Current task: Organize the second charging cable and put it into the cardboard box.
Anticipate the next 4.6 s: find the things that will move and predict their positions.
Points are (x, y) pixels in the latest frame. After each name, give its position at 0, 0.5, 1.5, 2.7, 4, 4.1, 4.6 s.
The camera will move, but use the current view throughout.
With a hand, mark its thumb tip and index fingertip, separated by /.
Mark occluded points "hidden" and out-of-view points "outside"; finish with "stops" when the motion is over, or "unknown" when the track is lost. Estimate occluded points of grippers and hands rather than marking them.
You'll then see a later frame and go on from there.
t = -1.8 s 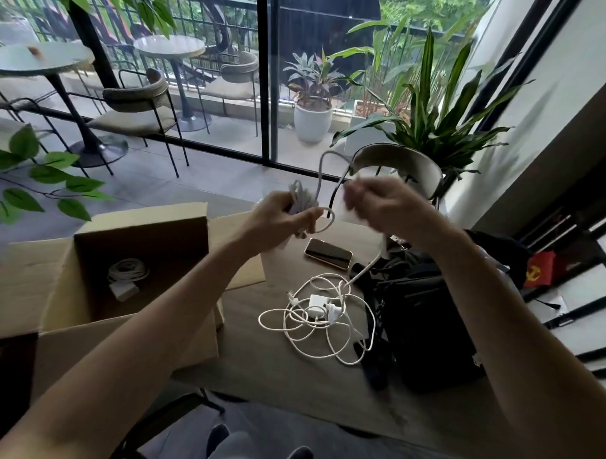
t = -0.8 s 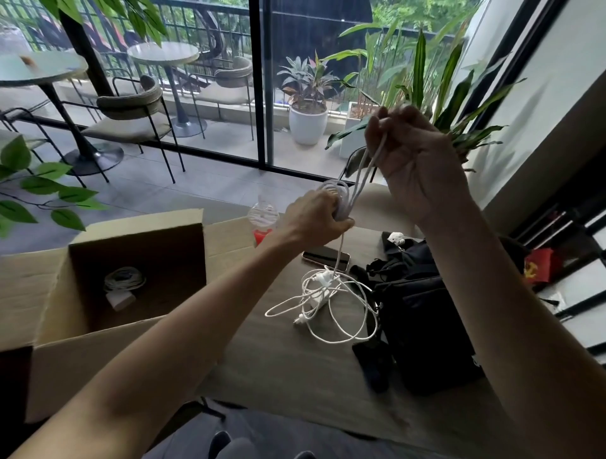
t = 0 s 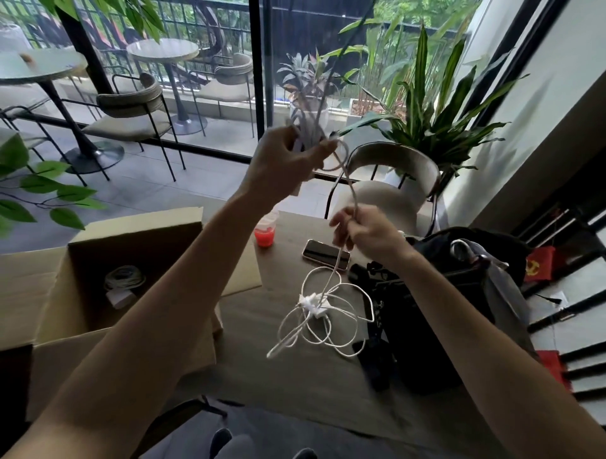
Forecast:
white charger with thick cable: (312, 137) (316, 215) (292, 209) (297, 135) (293, 117) (296, 127) (290, 204)
white charger with thin cable: (318, 310) (321, 284) (317, 280) (282, 327) (307, 325) stops
left hand: (333, 146)/(326, 153) (345, 236)/(330, 240) (313, 190)/(311, 203) (310, 109)/(320, 128) (297, 91)/(309, 107) (306, 110)/(312, 126) (309, 199)/(302, 208)
right hand: (339, 216)/(331, 227) (370, 135)/(364, 138) (337, 198)/(324, 203) (304, 218)/(292, 208) (334, 222)/(316, 205) (334, 199)/(327, 185) (326, 207)/(315, 193)

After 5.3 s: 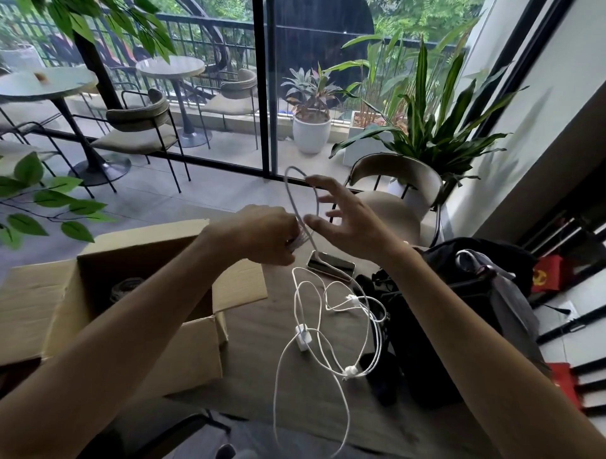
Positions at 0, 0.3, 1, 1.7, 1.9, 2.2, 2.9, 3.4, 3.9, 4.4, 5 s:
white charger with thick cable: (300, 232) (286, 235) (289, 255) (283, 251) (274, 254) (276, 248) (270, 249) (271, 247) (282, 249) (283, 285) (278, 269)
left hand: (296, 250)/(295, 242) (296, 252)/(286, 251) (297, 256)/(308, 255) (279, 239)/(288, 238) (273, 242)/(278, 243) (274, 230)/(285, 234) (262, 228)/(273, 232) (291, 263)/(297, 262) (290, 242)/(295, 244) (277, 267)/(296, 274) (297, 273)/(288, 286)
right hand: (308, 221)/(306, 188) (308, 221)/(301, 210) (295, 237)/(303, 240) (334, 218)/(322, 226) (350, 243)/(337, 210) (296, 252)/(284, 244) (292, 290)/(299, 303) (298, 259)/(303, 279) (315, 271)/(309, 281) (309, 237)/(310, 250) (288, 268)/(297, 262)

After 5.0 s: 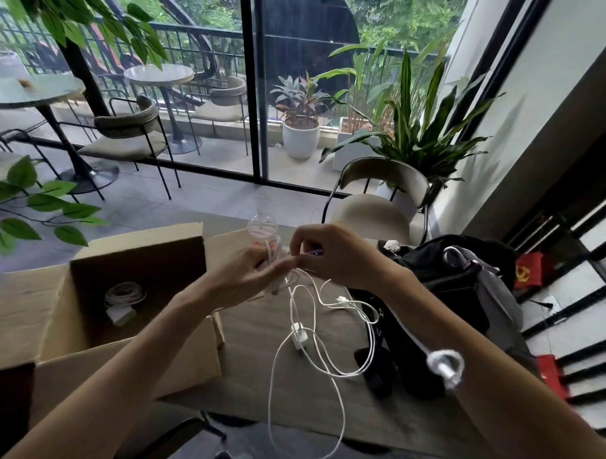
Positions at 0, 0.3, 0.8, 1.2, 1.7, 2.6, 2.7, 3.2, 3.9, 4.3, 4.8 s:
white charger with thick cable: (276, 263) (266, 269) (269, 233) (298, 246) (284, 212) (313, 259) (312, 257) (313, 262) (320, 295) (311, 283) (315, 282)
left hand: (295, 266)/(285, 280) (270, 256)/(277, 261) (293, 243)/(283, 243) (311, 260)/(309, 260) (304, 222)/(293, 219) (320, 262)/(317, 273) (317, 255)/(313, 268) (320, 270)/(317, 278) (329, 291)/(332, 300) (312, 284)/(319, 288) (312, 278)/(319, 278)
right hand: (286, 262)/(294, 256) (292, 224)/(299, 222) (294, 266)/(287, 274) (327, 227)/(315, 194) (302, 264)/(296, 275) (334, 241)/(331, 221) (335, 240)/(331, 224) (330, 246)/(322, 233) (309, 253)/(304, 241) (318, 257)/(311, 254) (327, 262)/(319, 258)

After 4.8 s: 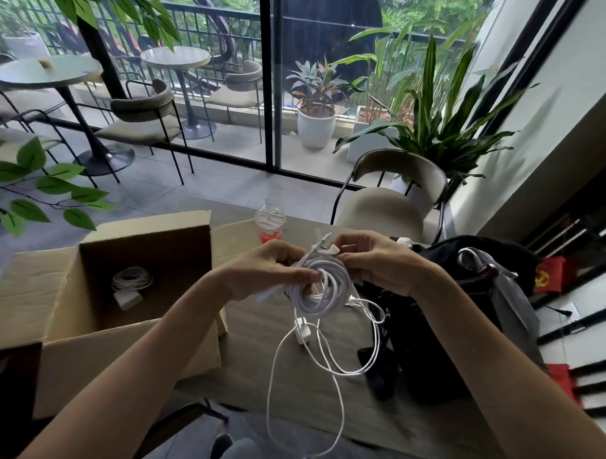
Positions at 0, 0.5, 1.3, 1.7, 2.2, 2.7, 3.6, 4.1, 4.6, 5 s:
white charger with thick cable: (318, 282) (323, 282) (321, 274) (327, 267) (336, 283) (348, 281) (354, 281) (351, 272) (315, 264) (278, 247)
left hand: (315, 278)/(323, 278) (328, 277)/(329, 273) (329, 265)/(329, 278) (331, 255)/(331, 271) (341, 277)/(337, 270) (348, 278)/(340, 275) (359, 283)/(358, 273) (345, 266)/(348, 256) (306, 252)/(299, 238) (268, 238)/(269, 233)
right hand: (332, 261)/(324, 257) (327, 275)/(317, 278) (333, 272)/(341, 267) (330, 263)/(333, 257) (347, 272)/(345, 270) (360, 261)/(361, 265) (362, 274)/(362, 264) (352, 258)/(344, 259) (321, 253)/(311, 246) (282, 242)/(273, 230)

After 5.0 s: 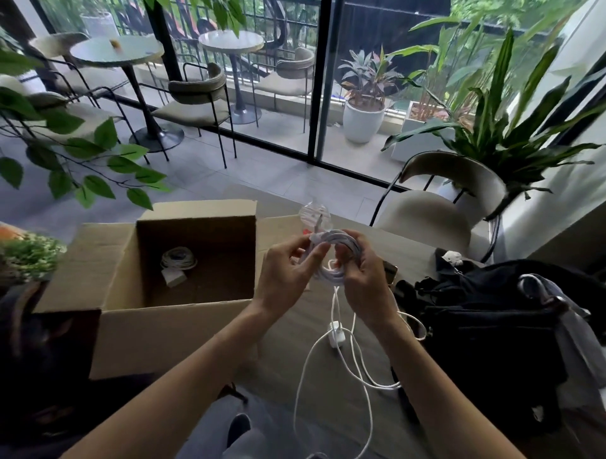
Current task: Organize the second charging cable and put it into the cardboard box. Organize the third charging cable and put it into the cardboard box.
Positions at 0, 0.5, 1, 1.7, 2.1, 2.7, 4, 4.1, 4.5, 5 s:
white charger with thick cable: (332, 254) (210, 232) (217, 251) (214, 266) (225, 272) stops
white charger with thin cable: (341, 341) (341, 341) (341, 341) (341, 341) (341, 341) (352, 336) (399, 263) (397, 295) (404, 279) (391, 302)
left hand: (323, 243)/(323, 237) (209, 223)/(214, 229) (219, 244)/(217, 252) (222, 264)/(221, 261) (262, 216)/(262, 216) (326, 330)/(329, 327) (410, 227)/(420, 220) (416, 234)/(421, 241) (425, 228)/(420, 248) (428, 254)/(415, 286)
right hand: (336, 248)/(327, 235) (233, 228)/(223, 231) (227, 259)/(228, 261) (226, 264)/(233, 267) (271, 224)/(263, 226) (370, 318)/(366, 318) (396, 283)/(402, 295) (395, 287)/(404, 294) (416, 264)/(416, 275) (418, 247)/(418, 255)

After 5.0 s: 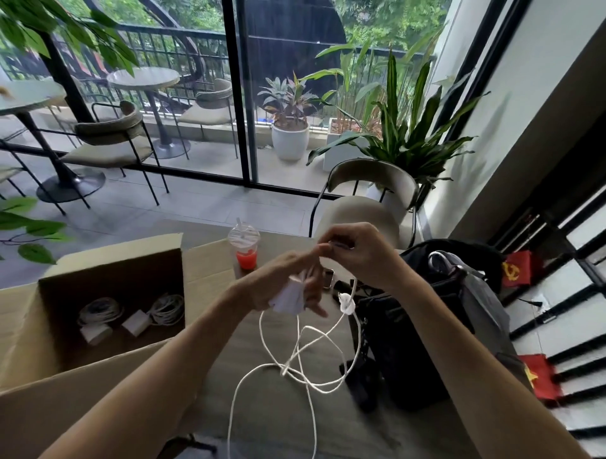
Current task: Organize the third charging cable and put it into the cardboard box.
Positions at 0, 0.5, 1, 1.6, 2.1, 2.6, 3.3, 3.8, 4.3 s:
white charger with thin cable: (291, 301) (271, 304) (273, 265) (265, 297) (260, 273) (230, 245) (270, 242) (273, 266) (276, 282)
left hand: (321, 251)/(316, 282) (299, 253)/(286, 299) (297, 245)/(296, 241) (293, 279)/(282, 293) (282, 245)/(275, 261) (238, 208)/(230, 222) (283, 208)/(307, 199) (284, 222)/(302, 242) (299, 240)/(306, 274)
right hand: (315, 247)/(316, 254) (296, 267)/(296, 269) (291, 309)/(290, 310) (311, 272)/(307, 271) (332, 254)/(319, 246) (363, 264)/(351, 266) (283, 250)/(279, 263) (308, 233)/(305, 248) (300, 245)/(302, 248)

